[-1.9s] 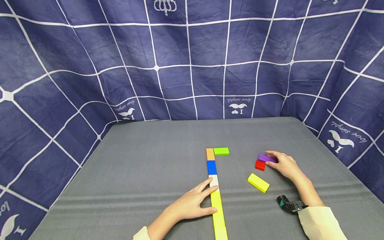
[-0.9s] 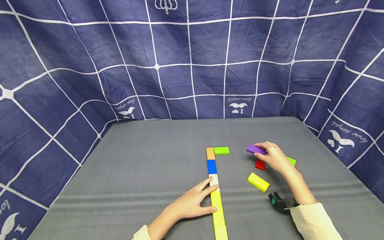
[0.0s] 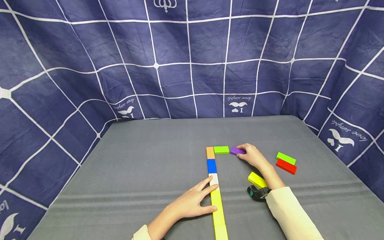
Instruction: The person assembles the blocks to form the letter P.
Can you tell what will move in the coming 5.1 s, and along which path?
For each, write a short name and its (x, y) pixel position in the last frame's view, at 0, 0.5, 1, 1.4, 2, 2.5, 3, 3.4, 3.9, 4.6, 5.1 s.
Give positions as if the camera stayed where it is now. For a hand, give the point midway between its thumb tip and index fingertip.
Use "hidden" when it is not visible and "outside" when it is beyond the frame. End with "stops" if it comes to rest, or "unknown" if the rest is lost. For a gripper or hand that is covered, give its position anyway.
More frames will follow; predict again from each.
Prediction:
green rectangular block: (286, 159) (286, 159) (286, 159) (286, 159) (285, 158) (285, 157) (285, 157) (286, 153) (263, 150) (254, 158) (254, 158)
right hand: (237, 153) (234, 152) (238, 151) (256, 152) (280, 157) (282, 157) (284, 159) (284, 154) (260, 150) (251, 159) (253, 159)

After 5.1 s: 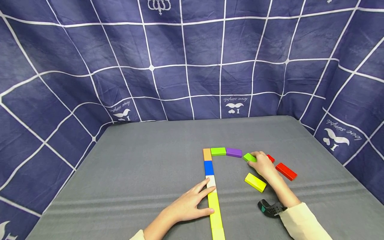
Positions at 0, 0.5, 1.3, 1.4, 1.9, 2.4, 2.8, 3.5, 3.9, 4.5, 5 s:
long red block: (286, 171) (286, 171) (286, 171) (286, 171) (286, 171) (286, 171) (286, 171) (286, 171) (286, 171) (286, 171) (278, 192)
right hand: (250, 160) (247, 160) (257, 177) (255, 178) (252, 184) (255, 187) (253, 181) (253, 179) (271, 170) (289, 175) (279, 198)

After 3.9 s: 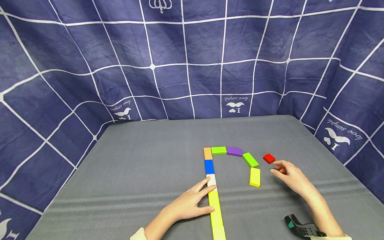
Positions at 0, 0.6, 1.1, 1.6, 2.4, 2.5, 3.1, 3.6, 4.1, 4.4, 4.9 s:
long red block: (287, 170) (287, 170) (279, 191) (248, 200) (243, 191) stops
right hand: (272, 170) (289, 174) (279, 197) (249, 206) (255, 180) (255, 180) (246, 155) (237, 154) (245, 159) (250, 160) (254, 177)

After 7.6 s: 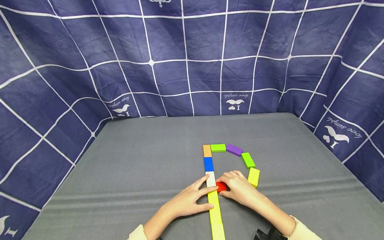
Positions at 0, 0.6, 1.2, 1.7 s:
right hand: (217, 191) (234, 191) (239, 182) (253, 181)

